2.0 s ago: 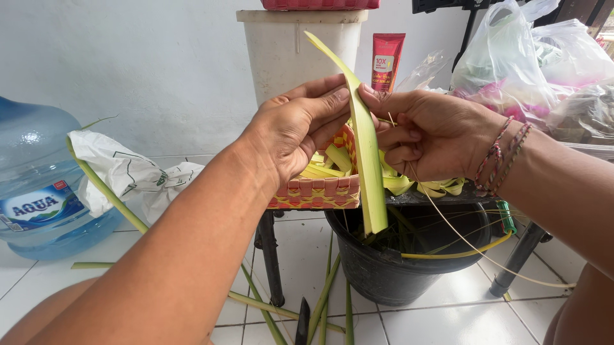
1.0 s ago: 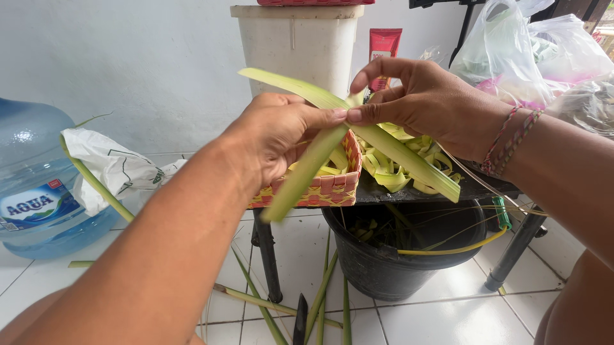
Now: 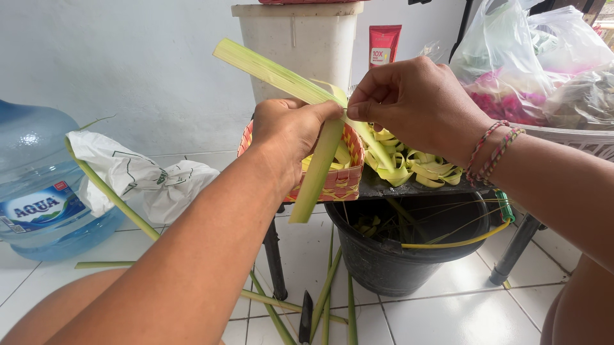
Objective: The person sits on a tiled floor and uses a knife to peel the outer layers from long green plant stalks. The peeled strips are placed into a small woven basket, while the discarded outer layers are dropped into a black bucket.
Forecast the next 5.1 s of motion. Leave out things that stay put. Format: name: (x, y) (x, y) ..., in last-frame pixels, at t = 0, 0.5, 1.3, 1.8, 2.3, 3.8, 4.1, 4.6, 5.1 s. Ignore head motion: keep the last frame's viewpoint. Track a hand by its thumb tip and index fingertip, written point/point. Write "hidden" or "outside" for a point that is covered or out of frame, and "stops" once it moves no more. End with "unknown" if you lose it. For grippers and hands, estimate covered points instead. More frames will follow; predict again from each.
pale green palm leaf strips: (341, 113) (347, 108) (355, 129) (355, 144) (367, 164) (363, 195) (357, 216) (342, 229) (317, 191)
long thin bamboo sliver: hidden hidden (515, 202) (510, 208) (503, 229) (495, 220) (509, 207) (535, 185) (563, 161)
left hand: (339, 111)/(333, 116) (352, 111)/(345, 111) (347, 128)/(354, 130) (344, 142)/(351, 142) (360, 164)/(359, 147) (360, 197)/(357, 192) (356, 217)/(362, 205) (365, 236)/(363, 231) (326, 210)/(313, 200)
right hand: (353, 112)/(359, 109) (353, 113)/(365, 123) (370, 127)/(366, 137) (367, 144)/(366, 154) (386, 164)/(379, 177) (401, 120)/(398, 125) (377, 155)/(358, 128) (353, 159)/(338, 149) (370, 180)/(374, 170)

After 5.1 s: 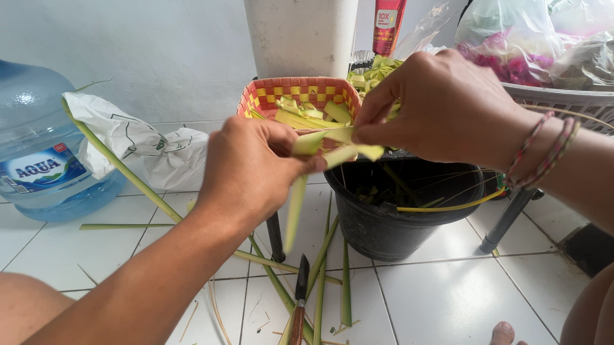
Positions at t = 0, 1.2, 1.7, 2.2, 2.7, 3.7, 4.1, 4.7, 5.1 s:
pale green palm leaf strips: (315, 149) (314, 139) (317, 140) (324, 149) (320, 146) (329, 153) (332, 161) (329, 161) (351, 196)
long thin bamboo sliver: (561, 111) (452, 242) (448, 245) (463, 213) (526, 145) hidden hidden hidden hidden
left hand: (323, 166)/(310, 156) (308, 122)/(308, 140) (313, 124)/(316, 130) (318, 144)/(319, 144) (319, 144)/(321, 139) (316, 145)/(320, 138) (329, 150)/(332, 144) (316, 148)/(320, 146) (366, 186)/(361, 180)
right hand: (367, 138)/(372, 129) (337, 124)/(340, 144) (348, 124)/(351, 141) (337, 126)/(347, 148) (337, 145)/(339, 144) (342, 141)/(340, 147) (342, 152)/(349, 162) (343, 157)/(342, 159) (365, 129)/(342, 142)

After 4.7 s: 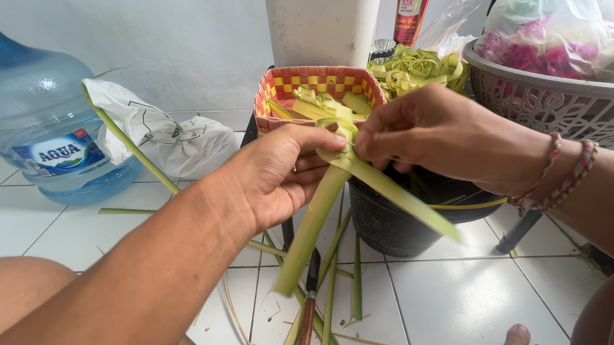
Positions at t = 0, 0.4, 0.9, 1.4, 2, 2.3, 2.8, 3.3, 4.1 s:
pale green palm leaf strips: (345, 153) (368, 190) (343, 150) (345, 138) (338, 136) (344, 135) (347, 145) (351, 150) (350, 145)
long thin bamboo sliver: hidden hidden hidden (472, 219) (508, 194) (529, 179) (569, 149) hidden hidden
left hand: (332, 140)/(336, 137) (385, 180)/(378, 174) (346, 164)/(340, 154) (335, 112)/(338, 120) (337, 127)/(330, 131) (347, 132)/(337, 121) (361, 148)/(357, 142) (348, 144)/(347, 134) (363, 151)/(363, 144)
right hand: (360, 149)/(359, 151) (384, 121)/(359, 134) (406, 143)/(416, 137) (370, 111)/(379, 132) (369, 120)/(358, 117) (360, 131)/(360, 130) (359, 151)/(365, 156) (371, 142)/(375, 147) (363, 138)/(364, 157)

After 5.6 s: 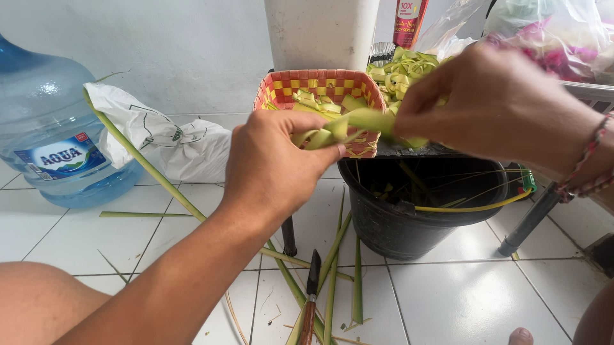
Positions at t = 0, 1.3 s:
pale green palm leaf strips: (336, 132) (344, 146)
right hand: (404, 131)/(423, 135) (359, 141)/(369, 138)

